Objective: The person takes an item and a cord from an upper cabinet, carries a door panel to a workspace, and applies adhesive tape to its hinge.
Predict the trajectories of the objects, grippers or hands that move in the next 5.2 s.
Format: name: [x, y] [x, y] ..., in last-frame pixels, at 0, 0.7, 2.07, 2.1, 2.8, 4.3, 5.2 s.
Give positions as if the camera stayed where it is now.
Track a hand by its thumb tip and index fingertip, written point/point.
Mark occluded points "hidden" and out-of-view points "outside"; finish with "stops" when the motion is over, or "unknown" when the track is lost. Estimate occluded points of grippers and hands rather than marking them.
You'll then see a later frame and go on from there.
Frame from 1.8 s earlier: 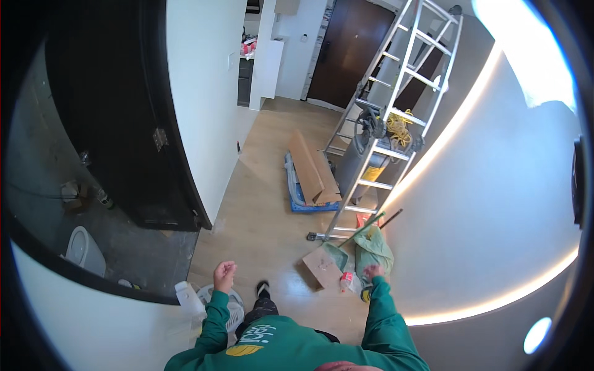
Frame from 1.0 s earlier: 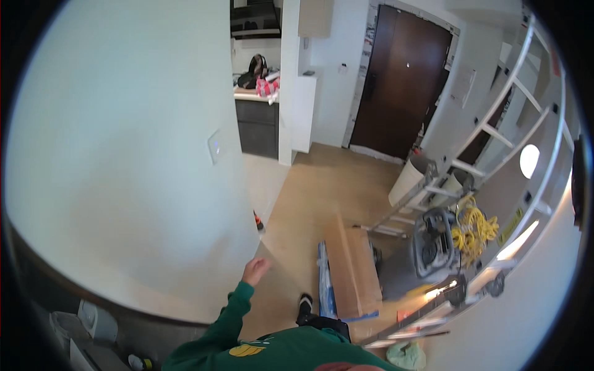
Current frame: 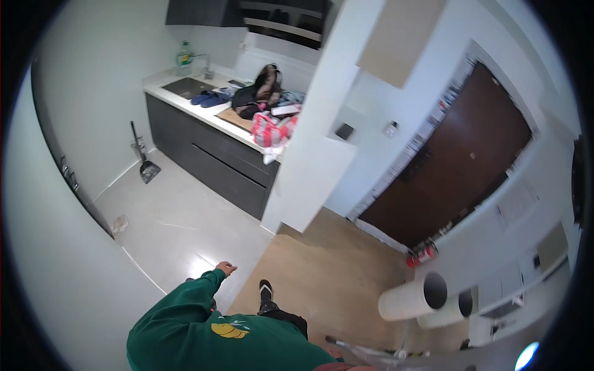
dark cabinet door: [223, 12] [223, 12] [216, 1] outside outside stops
left hand: [237, 267]/[232, 270] [183, 269]/[179, 270] [161, 63]/[161, 63] [166, 54]/[167, 54] outside outside outside
right hand: [326, 345]/[323, 346] [221, 110]/[220, 110] [191, 30]/[193, 31] [192, 29]/[193, 31] outside outside outside

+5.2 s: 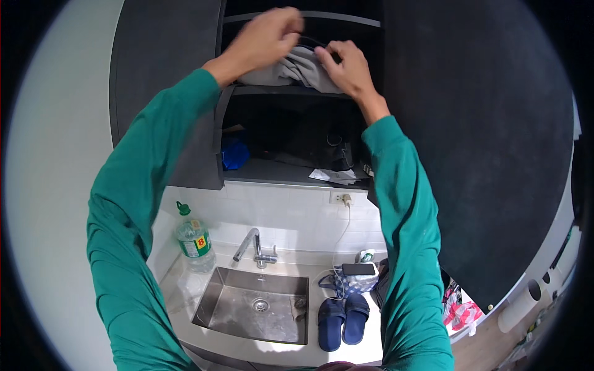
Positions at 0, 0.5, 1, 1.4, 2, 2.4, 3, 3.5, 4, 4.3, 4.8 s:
gray and blue zippered bag: [292, 68] [310, 74] [314, 75] [314, 68] [322, 69] [312, 65] [308, 66] [292, 64] [287, 62] [299, 62] [305, 67]
white charger with cable: hidden [339, 74] [340, 72] [340, 56] [340, 35] [319, 2] [297, 1] [222, 7] [203, 61] [253, 72] [294, 85]
left hand: [295, 34]/[293, 29] [322, 78]/[327, 71] [332, 75]/[333, 75] [357, 76]/[347, 71] [339, 14]/[332, 8] outside outside outside [230, 29]/[235, 38] [263, 49]/[267, 35] [289, 53]/[282, 45]
right hand: [318, 53]/[328, 56] [326, 101]/[335, 79] [332, 97]/[347, 75] [344, 97]/[351, 99] [335, 83]/[353, 61] [334, 79]/[351, 57] [343, 45]/[351, 40] [319, 55]/[324, 52] [302, 33]/[307, 30] [282, 51]/[279, 43] [343, 34]/[336, 26]

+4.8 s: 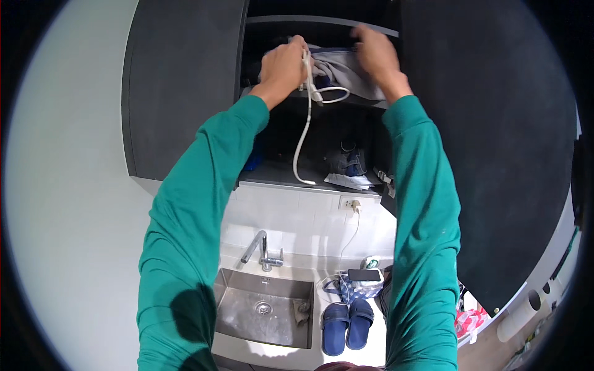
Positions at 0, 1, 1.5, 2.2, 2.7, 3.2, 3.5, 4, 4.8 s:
dark cabinet door: [490, 134] [492, 168] [494, 269] hidden hidden hidden hidden hidden hidden
white charger with cable: [314, 90] [225, 359] outside outside hidden hidden hidden hidden hidden
left hand: [310, 58]/[303, 49] [230, 328]/[244, 320] outside [500, 364]/[497, 367] unknown
right hand: [363, 41]/[356, 33] [466, 350]/[485, 339] outside outside unknown

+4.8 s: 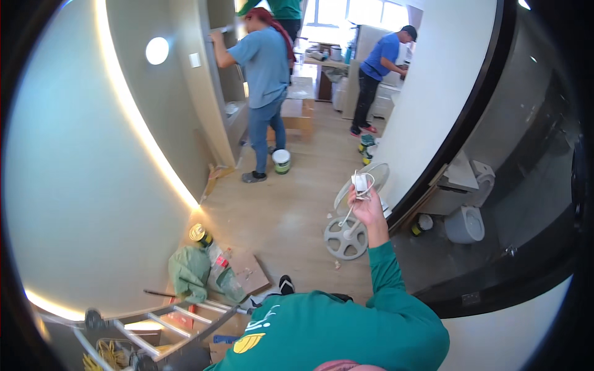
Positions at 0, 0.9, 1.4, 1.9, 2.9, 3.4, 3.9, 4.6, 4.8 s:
white charger with cable: [361, 185] [367, 97] [393, 97] [419, 115] hidden hidden hidden hidden hidden
left hand: [251, 322]/[251, 325] [256, 196]/[256, 200] [279, 132]/[282, 137] [310, 139]/[307, 143] [319, 75]/[318, 76] [301, 77]/[300, 78] [293, 67]/[291, 67] [276, 69]/[276, 70] [277, 66]/[277, 68]
right hand: [371, 183]/[356, 183] [374, 94]/[367, 92] [398, 94]/[393, 95] [419, 111]/[419, 115] [379, 87]/[381, 92] [358, 90]/[355, 90] [363, 85]/[362, 84] [326, 42]/[327, 43] [316, 39]/[316, 39]

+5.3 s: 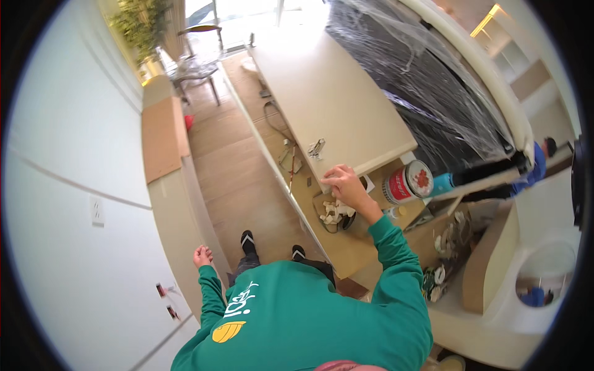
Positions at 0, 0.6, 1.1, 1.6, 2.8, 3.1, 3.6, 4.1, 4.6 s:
strip of masking tape: [371, 163] [371, 163] [371, 163] [371, 163] [379, 170] [378, 169] [378, 169] [370, 172] [423, 157]
left hand: [201, 246]/[200, 244] [272, 126]/[276, 124] [325, 153]/[334, 149] [324, 160]/[327, 163] stops
right hand: [332, 186]/[324, 183] [327, 188]/[329, 186] [342, 183]/[345, 182] [324, 192]/[327, 195] [325, 198]/[327, 201] [332, 195]/[336, 199] [329, 196]/[332, 198] [375, 177]/[380, 175] [451, 139]/[456, 136]

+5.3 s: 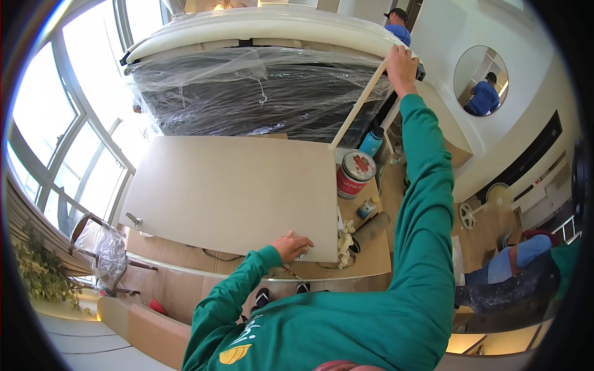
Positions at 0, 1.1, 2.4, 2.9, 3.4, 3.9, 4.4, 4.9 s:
strip of masking tape: [358, 105] [354, 272] [374, 293] [355, 277] [360, 281] [362, 288] [371, 265] [347, 239]
left hand: [306, 249]/[311, 246] [357, 282]/[364, 245] [367, 289]/[372, 288] [345, 273]/[349, 274] [353, 281]/[353, 283] [348, 281]/[358, 286] [279, 291]/[286, 292] [226, 302]/[233, 301]
right hand: [391, 56]/[395, 52] [378, 230]/[378, 216] [373, 300]/[364, 290] [373, 286]/[371, 282] [363, 289]/[366, 283] [365, 289]/[363, 283] [376, 257]/[367, 257] [345, 245]/[345, 239]

